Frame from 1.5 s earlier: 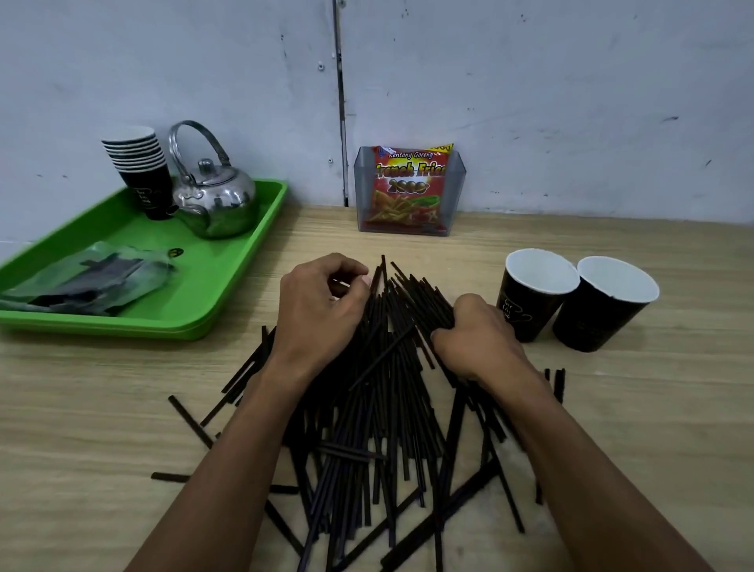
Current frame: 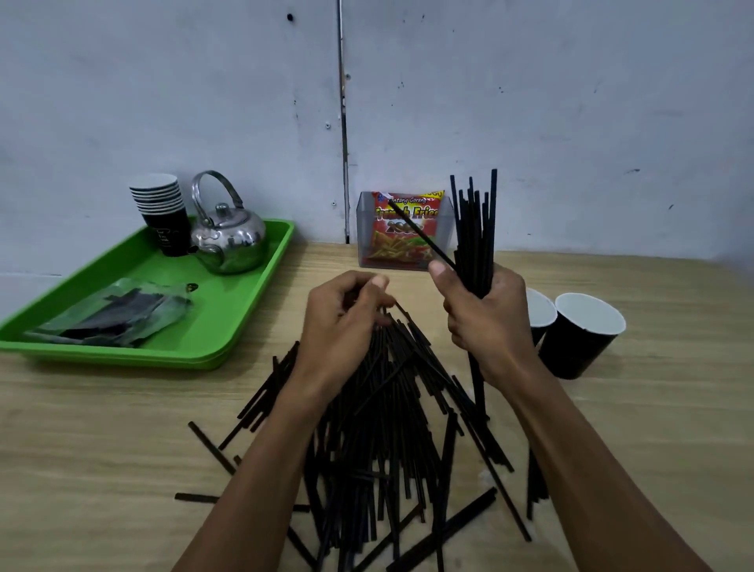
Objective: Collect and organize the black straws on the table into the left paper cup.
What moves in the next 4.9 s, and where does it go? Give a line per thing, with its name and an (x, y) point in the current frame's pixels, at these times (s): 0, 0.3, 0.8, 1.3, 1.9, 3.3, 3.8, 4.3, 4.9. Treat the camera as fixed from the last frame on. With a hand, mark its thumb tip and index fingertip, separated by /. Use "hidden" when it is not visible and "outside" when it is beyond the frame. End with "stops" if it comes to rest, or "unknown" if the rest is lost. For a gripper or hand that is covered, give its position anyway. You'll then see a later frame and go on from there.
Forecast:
bunch of black straws: (476, 265) (462, 258) (488, 255) (480, 282) (502, 260) (522, 200) (473, 236) (470, 248) (628, 386)
left hand: (379, 275)/(393, 284) (416, 172)/(451, 186) (465, 165)/(482, 191) (373, 273)/(398, 273) (467, 385)/(431, 310) (353, 277)/(414, 283) (374, 275)/(426, 284) (392, 275)/(407, 316) (545, 279)/(580, 300)
right hand: (433, 258)/(445, 291) (415, 262)/(420, 274) (436, 246)/(456, 292) (433, 268)/(448, 312) (465, 225)/(477, 270) (495, 140)/(504, 199) (432, 187)/(444, 234) (414, 245)/(420, 275) (585, 384)/(585, 419)

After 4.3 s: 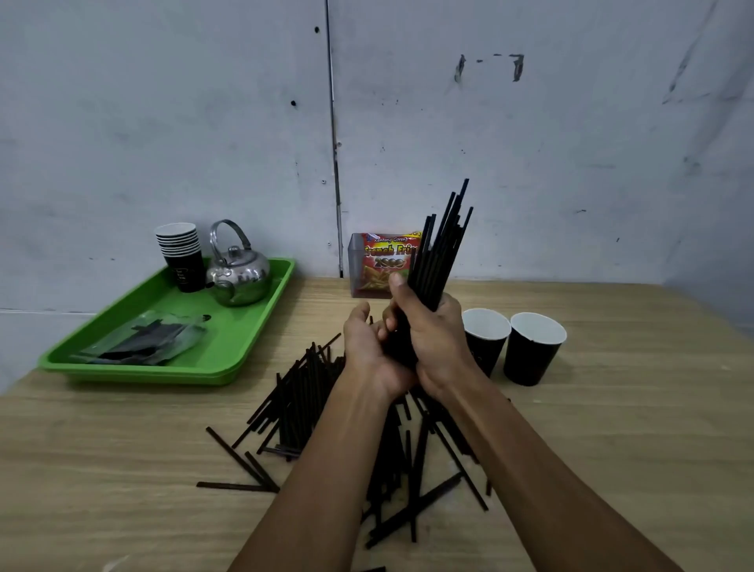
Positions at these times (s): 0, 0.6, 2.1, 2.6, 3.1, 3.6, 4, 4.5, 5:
bunch of black straws: (429, 277) (560, 382) (575, 411) (576, 411) (578, 412) (558, 382) (538, 270) (485, 298) (485, 318)
left hand: (374, 300)/(384, 329) (487, 299)/(517, 315) (613, 314)/(604, 299) (644, 421)/(608, 358) (625, 389)/(589, 332) (588, 377)/(550, 336) (415, 281)/(435, 292) (405, 286)/(421, 296) (407, 287)/(414, 297)
right hand: (386, 276)/(390, 297) (524, 380)/(526, 408) (529, 402)/(533, 412) unknown

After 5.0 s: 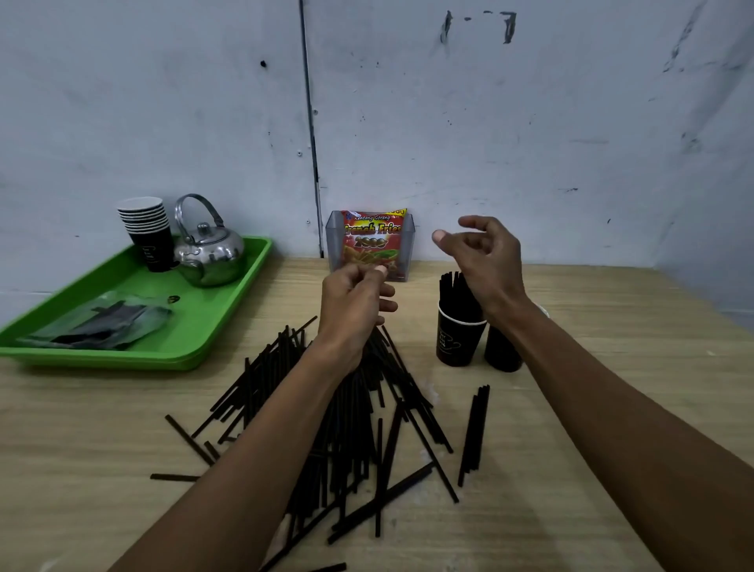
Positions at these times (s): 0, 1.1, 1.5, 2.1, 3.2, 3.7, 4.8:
bunch of black straws: hidden hidden (292, 394) (303, 393) (279, 326) (244, 285) (533, 348)
pile of black straws: (342, 425) (318, 412) (329, 408) (345, 406) stops
left hand: (380, 267)/(388, 278) (268, 371)/(254, 365) (304, 357)/(282, 360) (327, 370)/(304, 360) (284, 333)/(281, 330) (262, 274)/(259, 277) (564, 353)/(561, 357)
right hand: (436, 231)/(456, 221) (395, 373)/(400, 372) (393, 375)/(385, 357) (376, 367)/(387, 337) (376, 356)/(390, 328) (379, 345)/(380, 323) (539, 157)/(478, 213)

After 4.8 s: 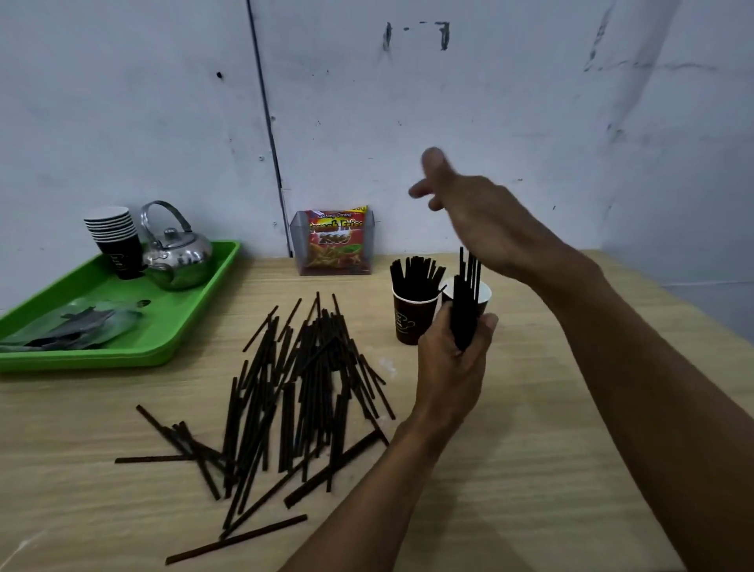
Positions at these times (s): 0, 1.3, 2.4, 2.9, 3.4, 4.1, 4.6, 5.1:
bunch of black straws: (464, 313) (475, 369) (455, 362) (430, 325) (404, 285) (406, 250) (408, 255) (410, 256)
left hand: (490, 314)/(487, 318) (508, 375)/(493, 361) (487, 358)/(489, 382) (489, 347)/(487, 310) (432, 262)/(433, 293) (434, 228)/(427, 254) (437, 241)/(421, 242) (438, 243)/(414, 223)
right hand: (437, 143)/(407, 197) (426, 265)/(411, 297) (477, 284)/(444, 287) (443, 362)/(424, 320) (487, 295)/(479, 284) (417, 320)/(429, 221) (421, 308)/(433, 220) (422, 307)/(431, 222)

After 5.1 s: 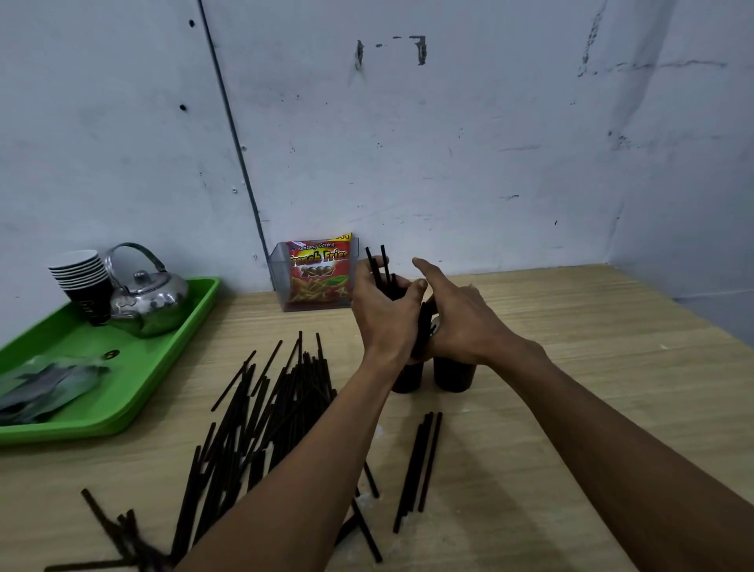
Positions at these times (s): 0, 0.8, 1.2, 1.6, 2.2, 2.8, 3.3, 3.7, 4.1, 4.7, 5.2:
bunch of black straws: (392, 295) (401, 307) (405, 309) (409, 311) (393, 321) stops
single black straw: hidden (463, 525) (463, 525) (463, 525) (463, 525) (463, 525) (463, 525) (463, 525) (467, 528) (457, 460) hidden
small cluster of black straws: (417, 466) (417, 466) (417, 466) (417, 466) (417, 466) (417, 466) (417, 466) (417, 466) (417, 466) (417, 466) (345, 439)
left hand: (422, 280)/(393, 260) (407, 275)/(393, 259) (413, 268)/(390, 259) (423, 276)/(386, 244) (361, 262)/(367, 245) (367, 255)/(384, 271) (346, 257)/(362, 264) (327, 291)/(334, 289) (286, 386)/(289, 372) (279, 393)/(278, 377) (201, 404)/(204, 391)
right hand: (407, 356)/(414, 255) (379, 275)/(363, 222) (384, 278)/(367, 264) (406, 270)/(389, 275) (411, 305)/(406, 293) (385, 302)/(398, 270) (377, 301)/(389, 282) (400, 349)/(403, 316) (439, 505)/(458, 495) (457, 467)/(462, 426) (333, 437)/(362, 415)

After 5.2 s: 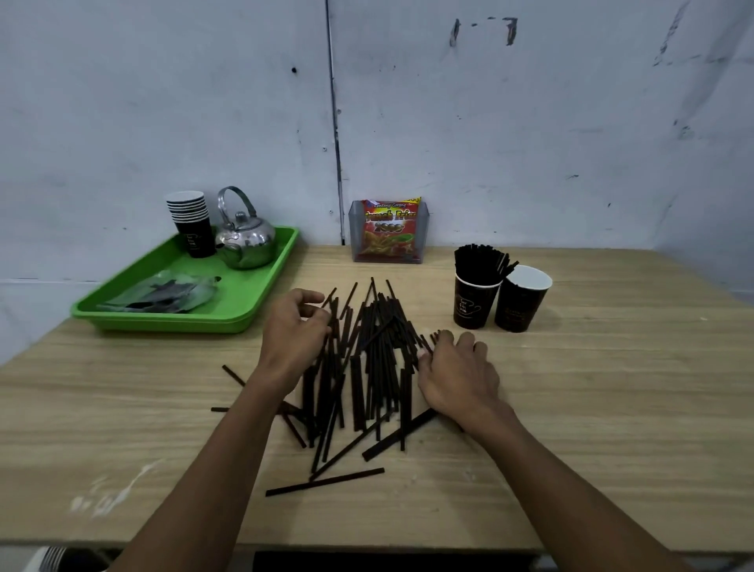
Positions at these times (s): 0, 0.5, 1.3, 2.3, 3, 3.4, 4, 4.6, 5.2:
pile of black straws: (375, 360) (371, 360) (378, 371) (404, 361) (408, 351) (406, 345) (407, 336) (405, 332) (410, 327)
left hand: (322, 308)/(325, 298) (331, 336)/(326, 334) (340, 321)/(339, 309) (362, 312)/(357, 308) (367, 297)/(361, 290) (377, 271)/(380, 299) (381, 249)/(398, 257) (389, 237)/(410, 243) (326, 215)/(360, 222)
right hand: (423, 346)/(442, 336) (397, 337)/(411, 327) (356, 349)/(401, 319) (390, 323)/(406, 314) (403, 320)/(405, 308) (405, 317)/(393, 298) (399, 312)/(392, 282) (379, 299)/(384, 256) (394, 287)/(390, 257)

